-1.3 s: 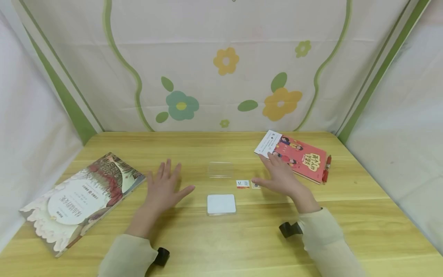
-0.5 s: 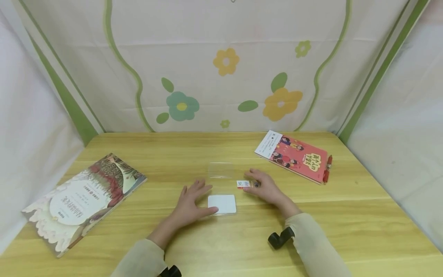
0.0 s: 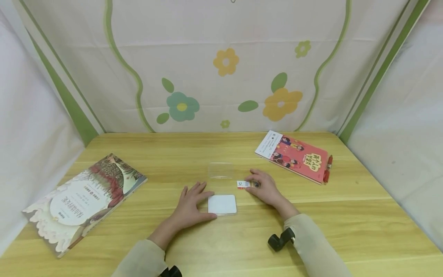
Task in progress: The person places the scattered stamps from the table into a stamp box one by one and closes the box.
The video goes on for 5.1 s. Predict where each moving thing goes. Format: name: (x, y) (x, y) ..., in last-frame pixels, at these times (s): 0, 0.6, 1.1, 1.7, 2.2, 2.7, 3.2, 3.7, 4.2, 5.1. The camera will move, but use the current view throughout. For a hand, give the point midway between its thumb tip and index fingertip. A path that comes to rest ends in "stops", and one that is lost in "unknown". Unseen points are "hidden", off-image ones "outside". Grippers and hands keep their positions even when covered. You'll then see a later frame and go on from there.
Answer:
right hand: (246, 186) (247, 187) (246, 187) (245, 185) (245, 187) (244, 187) (244, 187) (244, 185) (244, 183) (240, 176)

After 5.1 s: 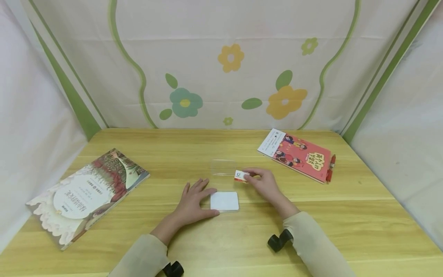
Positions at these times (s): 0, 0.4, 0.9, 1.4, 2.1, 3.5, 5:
white stamp with red stripe: (242, 177) (227, 185) (222, 197) (221, 200) stops
right hand: (243, 174) (228, 184) (223, 194) (221, 198) (220, 200) (226, 191) (261, 185)

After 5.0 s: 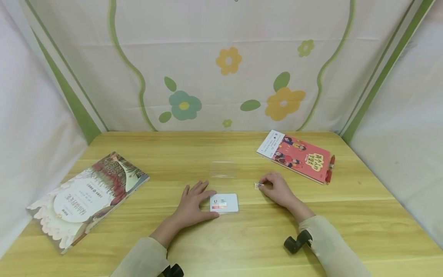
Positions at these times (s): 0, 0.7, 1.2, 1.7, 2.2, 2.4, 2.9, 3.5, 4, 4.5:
small beige stamp: (259, 185) (237, 189) (237, 189) (237, 189) (238, 189) (238, 188) (240, 184) (242, 186) (241, 188) (235, 198)
right hand: (260, 187) (258, 187) (252, 186) (239, 190) (240, 191) (240, 190) (242, 185) (244, 184) (241, 186) (236, 195)

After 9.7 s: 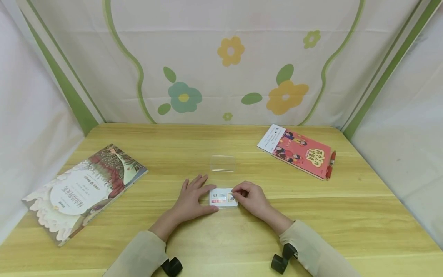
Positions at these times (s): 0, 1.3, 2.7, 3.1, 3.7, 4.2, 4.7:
clear plastic box lid: (223, 163) (223, 163) (222, 165) (221, 163) (221, 180) (222, 194) (223, 197)
right hand: (232, 195) (237, 184) (231, 164) (230, 162) (232, 178) (233, 193) (233, 198)

